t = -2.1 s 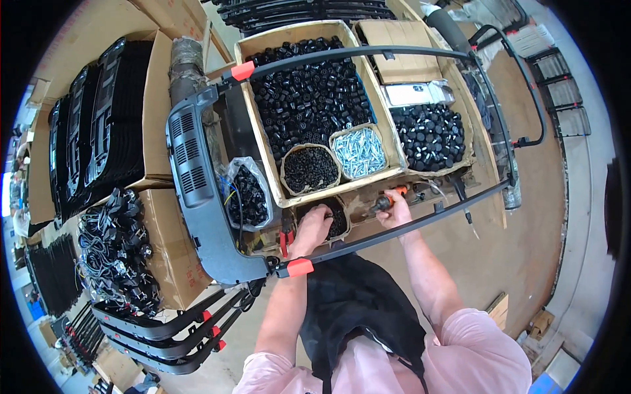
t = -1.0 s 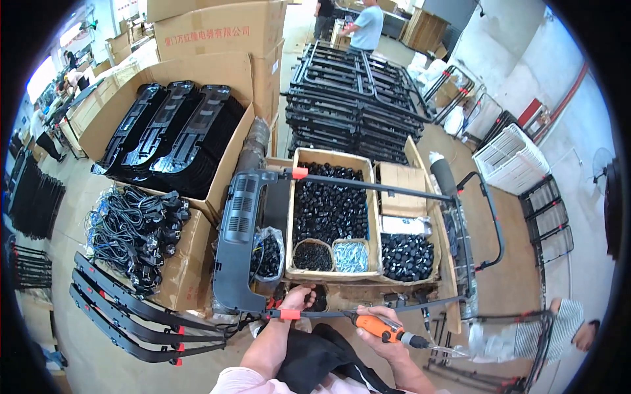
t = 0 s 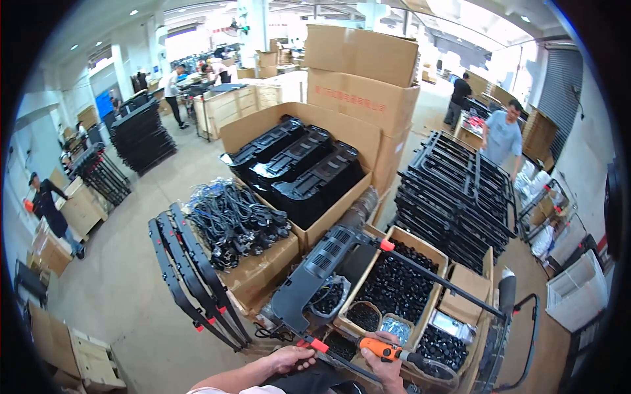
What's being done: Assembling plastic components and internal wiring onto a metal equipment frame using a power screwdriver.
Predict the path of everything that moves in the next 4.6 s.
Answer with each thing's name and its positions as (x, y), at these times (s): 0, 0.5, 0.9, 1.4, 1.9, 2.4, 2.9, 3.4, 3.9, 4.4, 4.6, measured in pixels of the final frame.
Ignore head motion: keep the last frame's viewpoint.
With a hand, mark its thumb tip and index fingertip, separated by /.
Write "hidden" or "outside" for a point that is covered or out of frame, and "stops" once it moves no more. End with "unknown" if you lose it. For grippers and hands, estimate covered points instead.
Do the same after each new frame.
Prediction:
orange power screwdriver: (382, 349) (354, 331) (347, 308) (338, 259) (323, 250) (321, 252) (325, 266) (330, 317) (338, 351) (325, 342) (320, 339)
handful of black screws: (303, 361) (315, 328) (319, 312) (314, 305) (317, 304) (317, 304) (306, 304) (302, 325) (305, 367) (296, 365) (294, 360)
left hand: (313, 352)/(316, 356) (316, 311)/(320, 315) (320, 296)/(327, 299) (313, 292)/(323, 295) (316, 293)/(326, 295) (317, 293)/(328, 293) (306, 288)/(316, 291) (300, 308)/(309, 313) (304, 352)/(314, 356) (299, 350)/(308, 355) (300, 346)/(307, 351)
right hand: (362, 352)/(378, 335) (335, 334)/(349, 315) (331, 310)/(345, 293) (322, 263)/(334, 248) (310, 254)/(319, 241) (309, 258)/(313, 247) (311, 272)/(322, 255) (314, 324)/(326, 303) (322, 353)/(333, 334) (311, 344)/(317, 327) (305, 341)/(310, 327)

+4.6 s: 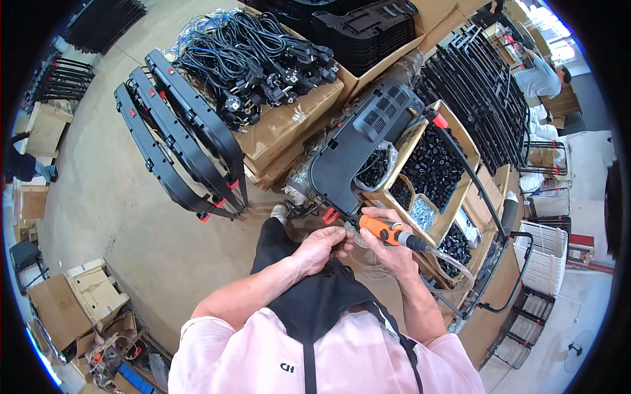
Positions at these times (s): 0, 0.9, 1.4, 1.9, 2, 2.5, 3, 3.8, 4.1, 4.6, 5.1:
orange power screwdriver: (384, 230) (383, 240) (375, 228) (353, 212) (354, 213) (365, 209) (383, 200) (356, 161) (356, 160) (371, 162) (434, 160)
handful of black screws: (335, 248) (329, 226) (327, 224) (323, 231) (322, 231) (316, 223) (327, 200) (327, 201) (319, 200) (314, 189) (372, 164)
left hand: (342, 230)/(351, 235) (329, 203)/(336, 211) (325, 203)/(335, 211) (327, 212)/(335, 219) (328, 212)/(334, 217) (318, 200)/(327, 207) (326, 177)/(336, 183) (333, 183)/(342, 189) (324, 180)/(332, 185) (316, 167)/(325, 173) (373, 143)/(382, 149)
right hand: (364, 231)/(371, 212) (362, 240)/(375, 216) (353, 227)/(366, 203) (337, 215)/(343, 195) (337, 215)/(343, 196) (342, 211)/(353, 188) (359, 202)/(375, 174) (336, 164)/(348, 143) (335, 161)/(342, 146) (346, 165)/(361, 140) (414, 159)/(429, 138)

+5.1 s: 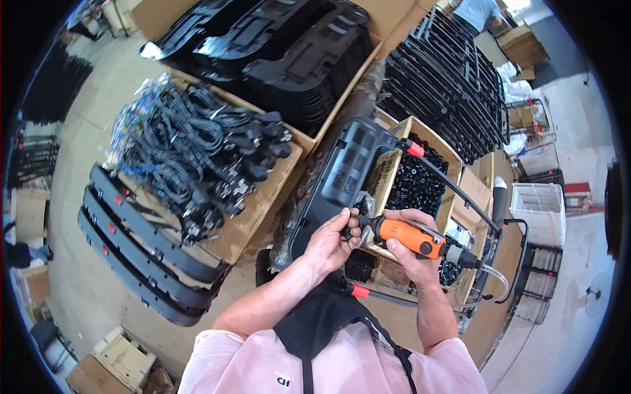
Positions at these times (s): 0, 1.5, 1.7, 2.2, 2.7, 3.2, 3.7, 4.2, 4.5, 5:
orange power screwdriver: (410, 238) (426, 133) (435, 137) (440, 138) (418, 116) (405, 114) (417, 125) (416, 133) (400, 122) (380, 116)
handful of black screws: (347, 232) (384, 179) (384, 170) (383, 157) (389, 176) (382, 181) (366, 168) (362, 161) (367, 168) (368, 214)
left hand: (344, 209)/(355, 212) (383, 159)/(389, 165) (379, 149)/(387, 154) (377, 137)/(385, 140) (388, 158)/(397, 158) (383, 161)/(386, 162) (358, 148)/(368, 151) (352, 141)/(363, 143) (357, 152)/(370, 153) (363, 199)/(375, 201)
right hand: (389, 242)/(403, 212) (412, 136)/(414, 124) (421, 136)/(425, 120) (426, 138)/(428, 120) (403, 118)/(407, 102) (392, 120)/(394, 108) (401, 127)/(404, 108) (400, 138)/(401, 116) (382, 127)/(386, 105) (363, 125)/(364, 111)

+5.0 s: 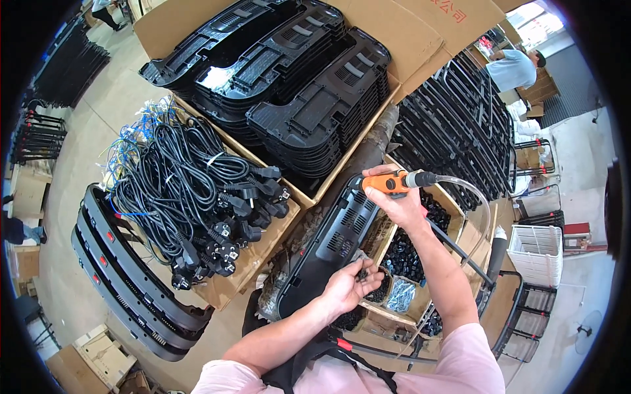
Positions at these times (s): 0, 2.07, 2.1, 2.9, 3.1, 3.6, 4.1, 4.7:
orange power screwdriver: (387, 182) (464, 348) (464, 347) (443, 299) (428, 267) stops
small black plastic caps: hidden hidden hidden (385, 256) (381, 281) (361, 315) (361, 312) (370, 313)
left hand: (358, 259)/(370, 263) (379, 292)/(373, 289) (382, 281)/(376, 277) (390, 254)/(388, 246) (384, 279)/(384, 271) (361, 313)/(365, 306) (361, 312)/(364, 305) (369, 316)/(372, 308)
right hand: (369, 191)/(372, 175) (450, 344)/(458, 332) (450, 343)/(458, 331) (431, 292)/(437, 283) (416, 262)/(418, 259) (393, 284)/(391, 276) (393, 288)/(394, 285) (390, 306)/(387, 302)

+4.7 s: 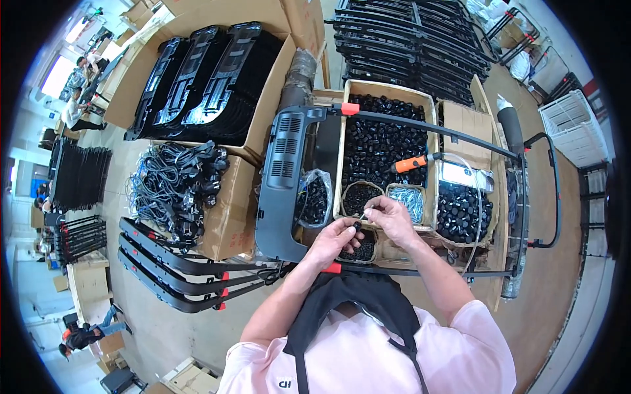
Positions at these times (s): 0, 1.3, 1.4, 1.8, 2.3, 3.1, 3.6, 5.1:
small black plastic caps: (356, 228) (306, 231) (300, 229) hidden hidden (291, 219) hidden hidden
left hand: (353, 230)/(359, 223) (304, 230)/(311, 228) (297, 231)/(306, 230) (279, 249)/(289, 243) (277, 236)/(287, 232) (287, 217)/(299, 217) (279, 207)/(299, 205) (322, 233)/(334, 233)
right hand: (368, 210)/(367, 208) (309, 236)/(303, 225) (303, 235)/(298, 224) (270, 218)/(266, 207) (272, 208)/(269, 201) (291, 216)/(291, 209) (285, 184)/(281, 173) (365, 208)/(359, 199)

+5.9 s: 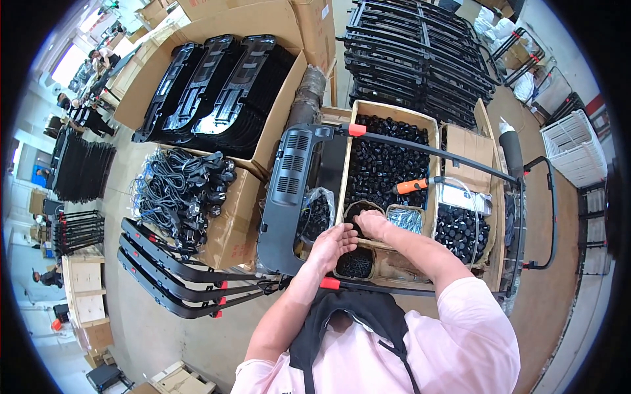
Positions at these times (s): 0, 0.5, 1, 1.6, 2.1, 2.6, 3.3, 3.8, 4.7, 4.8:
orange power screwdriver: (413, 185) (413, 185) (413, 185) (399, 181) (415, 184) (334, 186) (319, 170) (288, 132) (269, 126) (267, 125)
few black screws: hidden (358, 215) (360, 228) (346, 247) (336, 233) (316, 201) (311, 194) (317, 208) (311, 210) (311, 210)
left hand: (341, 224)/(352, 227) (346, 209)/(360, 212) (355, 217)/(364, 219) (342, 232)/(350, 231) (334, 218)/(343, 218) (308, 184)/(317, 186) (301, 176)/(310, 174) (311, 192)/(323, 191) (306, 193)/(315, 190) (305, 192)/(315, 189)
right hand: (363, 226)/(361, 223) (364, 220)/(362, 215) (409, 194)/(413, 191) (383, 181)/(396, 180) (399, 185)/(410, 173) (331, 194)/(344, 170) (322, 177)/(338, 158) (294, 140)/(306, 121) (279, 136)/(285, 119) (278, 136)/(283, 120)

